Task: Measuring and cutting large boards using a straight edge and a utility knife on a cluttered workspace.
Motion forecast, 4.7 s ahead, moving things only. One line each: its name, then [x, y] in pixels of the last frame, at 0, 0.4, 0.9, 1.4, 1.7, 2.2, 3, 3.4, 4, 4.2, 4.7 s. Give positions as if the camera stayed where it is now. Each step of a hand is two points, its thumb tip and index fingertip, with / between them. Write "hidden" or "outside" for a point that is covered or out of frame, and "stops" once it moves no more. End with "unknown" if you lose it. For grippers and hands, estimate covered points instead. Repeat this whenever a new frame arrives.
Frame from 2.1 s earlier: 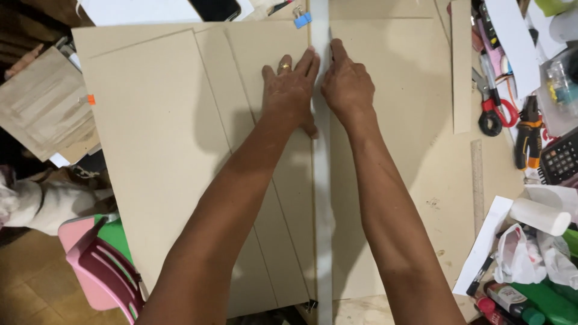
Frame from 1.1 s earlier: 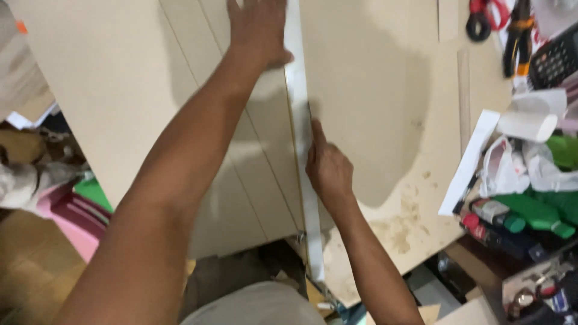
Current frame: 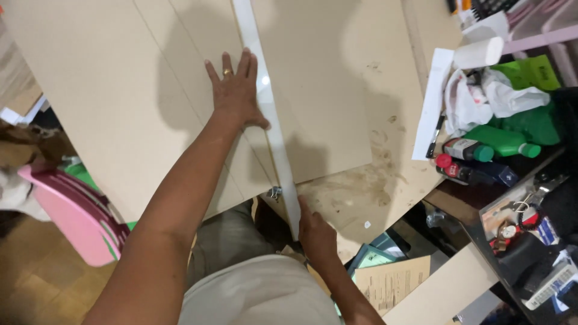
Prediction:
utility knife: [299, 199] [301, 205] [322, 214] [357, 207] stops
black pen: [435, 137] [435, 137] [435, 137] [436, 128] [437, 121] [382, 86] [395, 102] [412, 126] stops
long white straight edge: [265, 90] [265, 90] [265, 90] [265, 90] [265, 90] [265, 90] [265, 90] [265, 90] [258, 61] [258, 61] [251, 69]
beige board strip: [117, 104] [117, 104] [117, 104] [117, 104] [117, 104] [117, 104] [117, 104] [138, 85] [148, 83] [149, 79] [145, 86]
left hand: [269, 129]/[252, 54] [270, 129]/[254, 52] [270, 130]/[254, 55] [269, 127]/[256, 56] [268, 126]/[255, 54] [264, 126]/[252, 55] [264, 123]/[251, 58] [162, 136]/[128, 120] [149, 152]/[129, 159] [142, 151]/[115, 162] [140, 146]/[140, 156]
right hand: [305, 219]/[301, 196] [304, 220]/[302, 200] [322, 227]/[324, 215] [416, 151]/[428, 143] [424, 129]/[435, 122] [373, 80]/[364, 83] [394, 104]/[404, 84] [275, 152]/[301, 129] [263, 160]/[283, 137] [264, 159]/[283, 137] [265, 162]/[281, 144]

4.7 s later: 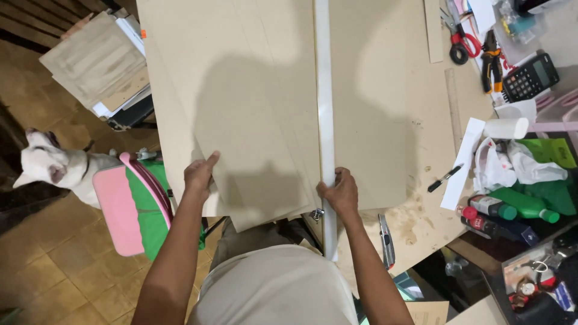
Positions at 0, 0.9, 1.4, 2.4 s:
beige board strip: [221, 104] [196, 114] [209, 112] [182, 127]
beige board strip: [372, 97] [373, 105] [393, 105] [275, 122]
left hand: [218, 152]/[212, 160] [187, 169]/[185, 166] [209, 166]/[209, 159] [179, 173]/[168, 160]
right hand: [320, 184]/[334, 172] [378, 178]/[414, 166] [421, 175]/[437, 174] [337, 175]/[343, 157]

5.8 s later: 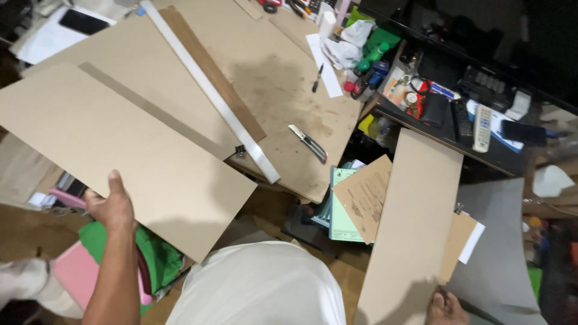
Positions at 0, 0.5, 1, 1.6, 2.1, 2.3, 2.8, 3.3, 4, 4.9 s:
long white straight edge: [208, 88] [208, 88] [208, 88] [208, 88] [208, 88] [208, 88] [208, 88] [206, 79] [218, 91] [245, 96]
beige board strip: [122, 153] [159, 122] [160, 117] [178, 109] stops
beige board strip: [414, 230] [416, 176] stops
black binder clip: [240, 151] [240, 151] [240, 151] [244, 153] [247, 151] [247, 149] [276, 168] [339, 107] stops
left hand: [110, 172]/[100, 200] [130, 132]/[130, 139] [124, 113]/[126, 127] [163, 149]/[152, 137] [215, 156]/[225, 139] [214, 168]/[229, 143] [222, 166]/[231, 145] [220, 158]/[229, 137] [221, 149]/[226, 133] [214, 119]/[215, 117]

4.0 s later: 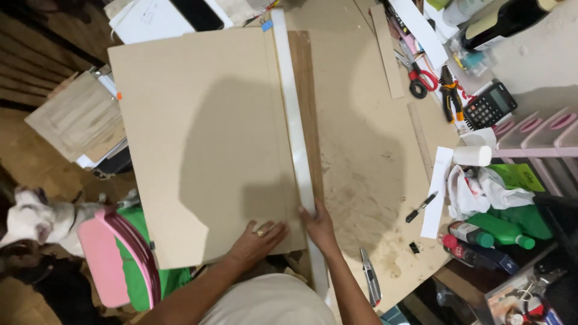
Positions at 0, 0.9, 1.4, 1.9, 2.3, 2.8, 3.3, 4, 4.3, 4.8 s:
utility knife: [371, 277] [371, 277] [371, 277] [371, 277] [371, 277] [371, 277] [375, 276] [381, 275] [385, 274] [397, 307]
long white straight edge: [297, 144] [321, 151] [318, 145] [328, 184] [332, 126] [330, 159] [330, 159] [356, 180] [370, 190] [380, 188]
large beige board: [208, 144] [208, 144] [208, 144] [208, 144] [208, 144] [208, 144] [225, 122] [224, 137] [224, 137] [226, 150]
beige board strip: [244, 140] [244, 140] [244, 140] [244, 140] [244, 140] [244, 140] [248, 121] [248, 134] [248, 135] [248, 146]
blue binder clip: [266, 26] [266, 26] [304, 19] [302, 22] [312, 75] [365, 165] [417, 254] stops
left hand: [272, 243]/[286, 230] [279, 188]/[281, 188] [303, 10]/[292, 19] [299, 10]/[297, 21] [309, 77]/[308, 77] [340, 219]/[337, 205] [249, 243]/[247, 239] [247, 233]/[245, 232] stops
right hand: [301, 207]/[306, 195] [321, 212]/[319, 219] [321, 212]/[317, 220] [314, 256]/[314, 254] [339, 212]/[349, 207] [398, 242]/[398, 235] [356, 254]/[369, 236] [357, 268]/[375, 250] [374, 262]/[384, 245] [321, 232]/[323, 224]

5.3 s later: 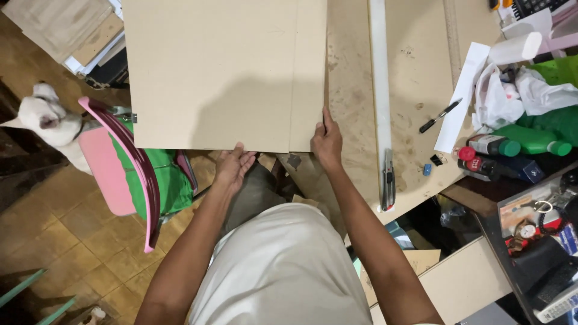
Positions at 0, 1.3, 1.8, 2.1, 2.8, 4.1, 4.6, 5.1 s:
brown wooden plank: [326, 81] [340, 47] [354, 31] [365, 24] [367, 23] [359, 45] stops
large beige board: [226, 59] [230, 31] [235, 42] [245, 40] [246, 29] [240, 47] [238, 42] [230, 38]
beige board strip: [253, 59] [255, 30] [259, 41] [268, 38] [271, 28] [302, 47] [300, 45] [299, 42]
left hand: [241, 145]/[241, 147] [247, 150]/[248, 151] [253, 162]/[252, 166] [266, 159]/[270, 165] [246, 160]/[247, 165] [276, 163]/[287, 130] [271, 161]/[284, 134] [268, 161]/[283, 134]
right hand: [322, 126]/[326, 109] [309, 162]/[340, 139] [344, 135]/[361, 117] [346, 125]/[374, 105] [365, 133]/[381, 115] [352, 151]/[351, 149] [351, 158]/[350, 154] [351, 153]/[350, 148]

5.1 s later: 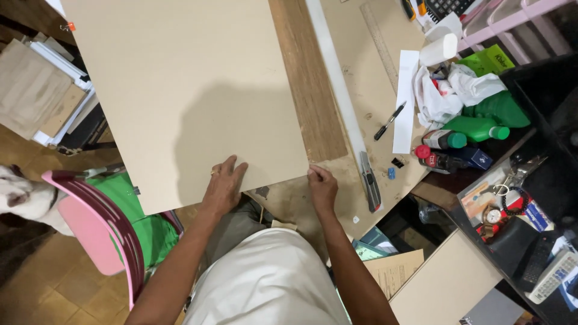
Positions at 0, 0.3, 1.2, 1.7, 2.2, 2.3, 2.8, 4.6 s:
beige board strip: [244, 77] [245, 78] [247, 76] [247, 74] [244, 69] [241, 68] [236, 51] [253, 46]
left hand: [235, 194]/[244, 165] [240, 193]/[247, 167] [241, 194]/[245, 169] [242, 193]/[245, 169] [242, 192]/[245, 171] [245, 178]/[241, 162] outside outside
right hand: [312, 170]/[312, 166] [310, 171]/[311, 165] [308, 176]/[313, 169] [311, 173]/[312, 170] [307, 171]/[308, 168] [306, 172]/[308, 169] [307, 175]/[309, 178] [321, 165]/[323, 170]

